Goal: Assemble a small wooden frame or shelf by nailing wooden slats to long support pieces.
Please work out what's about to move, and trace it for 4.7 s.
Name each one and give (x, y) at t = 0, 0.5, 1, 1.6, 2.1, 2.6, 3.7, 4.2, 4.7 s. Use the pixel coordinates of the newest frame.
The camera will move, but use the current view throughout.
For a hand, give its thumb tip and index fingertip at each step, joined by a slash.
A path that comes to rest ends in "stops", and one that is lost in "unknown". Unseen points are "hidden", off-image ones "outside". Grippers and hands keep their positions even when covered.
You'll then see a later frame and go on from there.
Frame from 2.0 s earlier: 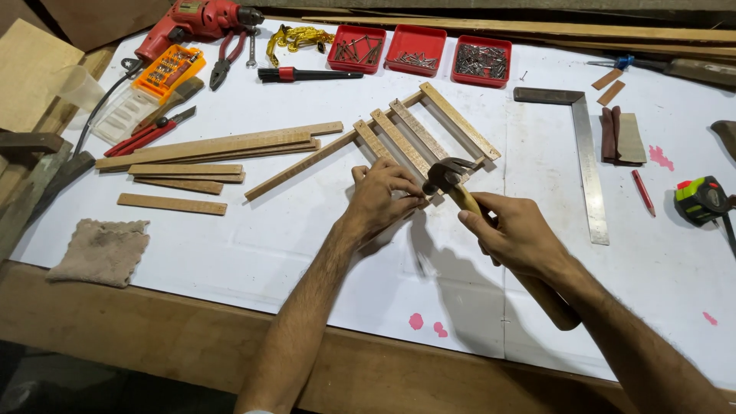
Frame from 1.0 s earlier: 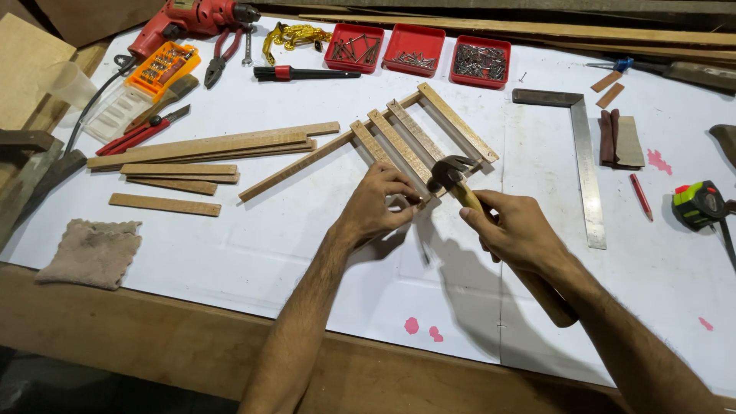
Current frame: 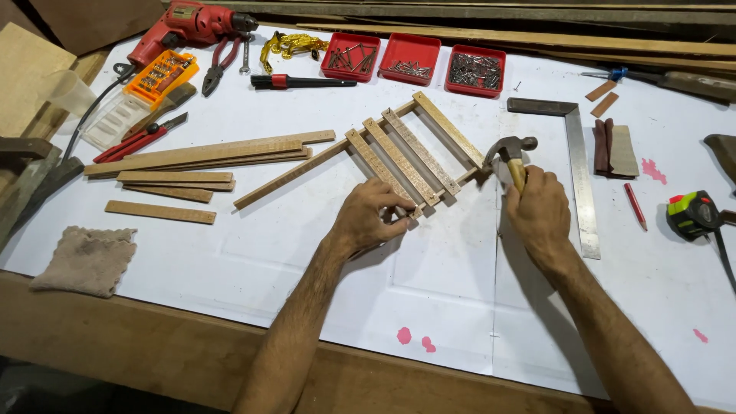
claw hammer with wooden handle: (524, 198) (526, 202) (524, 191) (530, 205) (533, 194) (474, 241) (458, 266) (455, 272) (502, 253)
slatted wooden frame: (385, 167) (382, 170) (379, 178) (381, 178) (378, 179) (370, 175) (365, 177) (368, 174) (371, 184)
left hand: (408, 221)/(409, 210) (401, 220)/(402, 207) (398, 220)/(399, 206) (395, 214)/(398, 208) (393, 208)/(398, 205) (394, 206)/(394, 205) (389, 215)/(389, 216) (394, 214)/(390, 214) (389, 214)/(399, 195)
right hand: (510, 188)/(527, 175) (479, 177)/(490, 155) (439, 201)/(433, 178) (473, 157)/(474, 140) (517, 148)/(536, 136) (443, 215)/(438, 203) (424, 232)/(424, 219) (430, 236)/(432, 226) (471, 214)/(486, 179)

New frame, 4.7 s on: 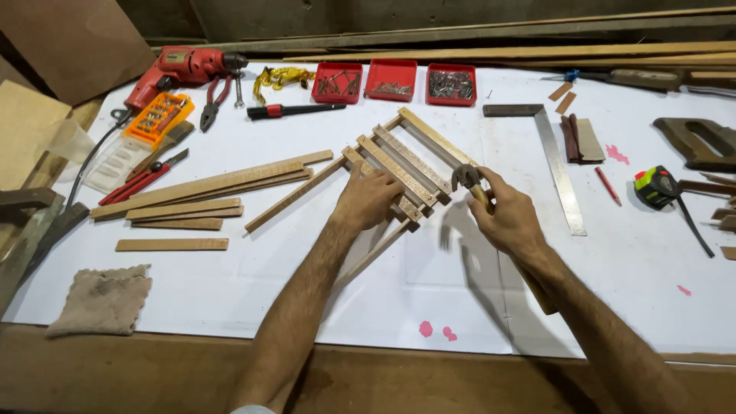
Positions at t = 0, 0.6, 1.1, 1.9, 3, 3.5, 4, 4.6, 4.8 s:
claw hammer with wooden handle: (503, 230) (513, 195) (501, 188) (500, 138) stops
slatted wooden frame: (374, 186) (399, 188) (395, 180) (394, 179) (400, 177) stops
short wooden slat: (183, 208) (183, 208) (183, 208) (183, 208) (183, 208) (177, 202) (225, 188) (369, 121) (385, 119)
short wooden slat: (186, 215) (186, 215) (186, 215) (186, 215) (186, 215) (155, 218) (185, 231) stops
left hand: (393, 212)/(401, 194) (423, 187)/(408, 178) (421, 169)/(413, 152) (413, 168)/(404, 149) (337, 183)/(332, 169) (205, 208)/(212, 192) (216, 201)/(210, 181) (378, 127)/(379, 112) (395, 127)/(394, 112)
right hand: (470, 200)/(478, 168) (491, 177)/(499, 150) (474, 157)/(478, 142) (447, 178)/(452, 174) (346, 189)/(354, 183) (233, 203)/(232, 196) (243, 188)/(246, 188) (414, 113)/(416, 112) (429, 112)/(430, 109)

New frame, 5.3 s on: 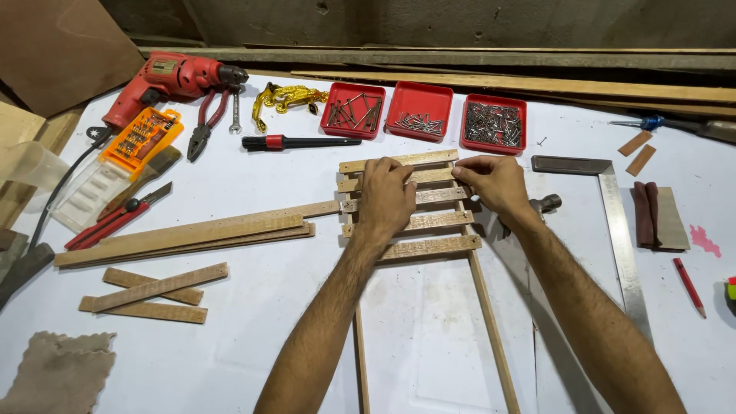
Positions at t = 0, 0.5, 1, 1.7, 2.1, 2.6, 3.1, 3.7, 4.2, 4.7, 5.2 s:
slatted wooden frame: (414, 246) (414, 246) (414, 246) (414, 246) (414, 246) (414, 246) (411, 244) (401, 262) (398, 253) stops
left hand: (414, 184)/(411, 170) (412, 182)/(411, 170) (414, 182)/(412, 170) (416, 181)/(414, 170) (415, 181)/(414, 169) (416, 183)/(416, 167) (452, 230)/(445, 214) (449, 258)/(444, 236) (482, 177)/(478, 163) (484, 126)/(483, 116) (484, 126)/(484, 119)
right hand: (456, 172)/(457, 168) (458, 171)/(459, 168) (460, 169)/(459, 166) (464, 169)/(462, 166) (464, 169)/(464, 167) (470, 168)/(470, 164) (478, 224)/(481, 224) (470, 274)/(474, 266) (508, 169)/(510, 165) (494, 126)/(488, 115) (486, 129)/(492, 122)

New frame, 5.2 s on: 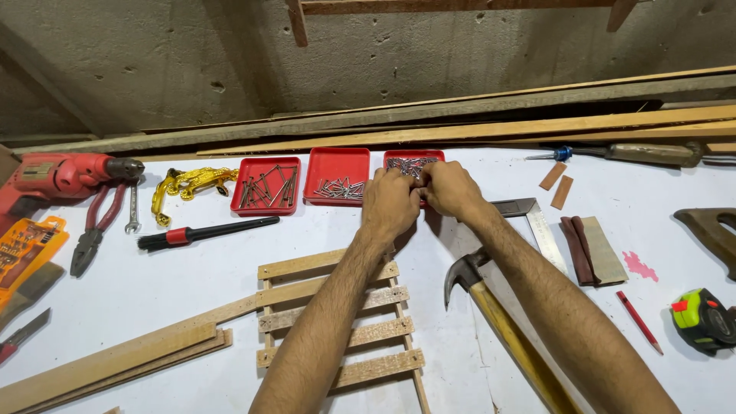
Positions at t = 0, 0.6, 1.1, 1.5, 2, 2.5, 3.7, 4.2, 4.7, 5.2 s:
claw hammer with wooden handle: (508, 328) (508, 328) (508, 328) (515, 320) (513, 307) (477, 312) (468, 318) stops
small metal nail: hidden hidden (426, 211) (386, 252) (392, 261) (395, 261) (394, 264) (394, 263) hidden hidden
left hand: (416, 193)/(415, 185) (420, 195)/(414, 187) (418, 210)/(419, 206) (391, 257)/(389, 251) (392, 264)/(391, 259) (394, 263)/(393, 258) (397, 266)/(394, 260) (392, 268)/(391, 261) (385, 269)/(375, 257) (387, 270)/(377, 260)
right hand: (420, 193)/(425, 185) (426, 185)/(429, 184) (431, 217)/(447, 209) (472, 320)/(498, 287) (492, 302)/(502, 291) (445, 302)/(447, 284) (434, 296)/(441, 303) stops

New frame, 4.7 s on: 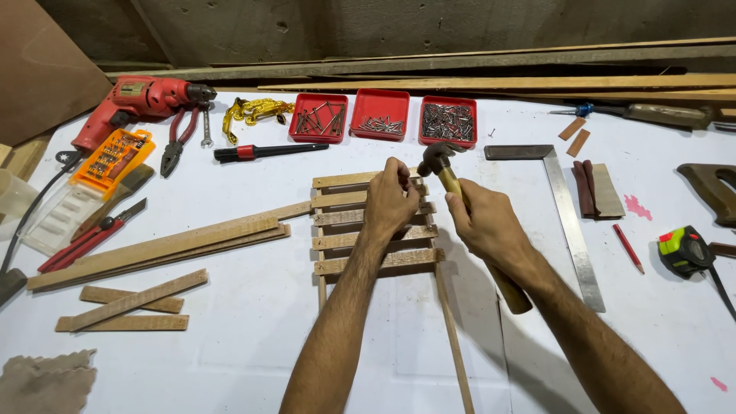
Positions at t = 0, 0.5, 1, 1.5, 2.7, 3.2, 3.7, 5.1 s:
claw hammer with wooden handle: (473, 224) (475, 223) (493, 223) (501, 230) (499, 237) stops
small metal nail: hidden hidden hidden hidden hidden hidden (450, 122) (296, 210)
left hand: (412, 186)/(406, 174) (414, 187)/(407, 177) (414, 188)/(412, 179) (444, 171)/(442, 168) (438, 125)/(438, 119) (448, 120)/(445, 110) (448, 122)/(444, 122) (294, 210)/(296, 206)
right hand: (449, 197)/(454, 206) (453, 197)/(456, 209) (473, 206)/(482, 193) (474, 208)/(490, 196) (456, 133)/(454, 124) (454, 110)/(453, 104) (456, 122)/(453, 123) (331, 224)/(334, 212)

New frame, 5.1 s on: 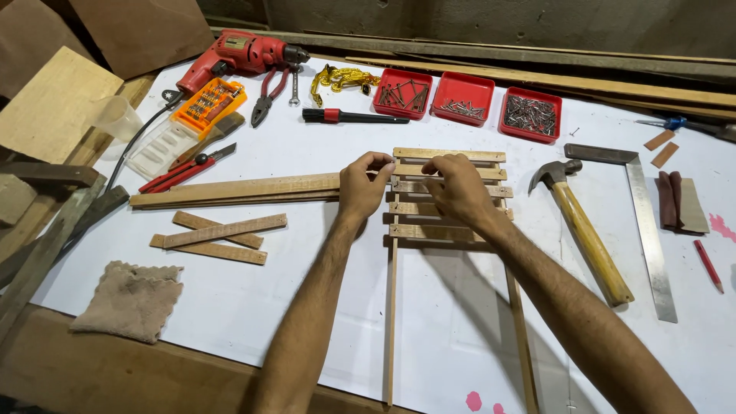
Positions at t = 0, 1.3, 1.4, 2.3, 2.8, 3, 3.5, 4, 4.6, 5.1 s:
claw hammer with wooden handle: (582, 230) (582, 230) (582, 230) (582, 230) (582, 230) (582, 230) (582, 230) (582, 230) (577, 221) (536, 215)
small metal nail: (392, 164) (508, 126) hidden hidden hidden hidden hidden hidden hidden hidden
small metal nail: hidden hidden hidden hidden hidden hidden hidden (533, 100) (545, 150) (415, 157)
left hand: (392, 164)/(392, 161) (507, 125)/(506, 118) (517, 119)/(513, 115) (511, 111)/(508, 103) (512, 106)/(506, 104) (512, 107)/(506, 105) (513, 108)/(506, 105) (532, 105)/(528, 99) (546, 151)/(544, 149) (417, 157)/(414, 155)
right hand: (424, 183)/(427, 172) (509, 129)/(502, 129) (528, 126)/(526, 124) (512, 112)/(515, 108) (513, 111)/(510, 108) (513, 113)/(516, 115) (515, 115)/(511, 112) (536, 100)/(537, 99) (557, 182)/(574, 183) (504, 172)/(504, 186)

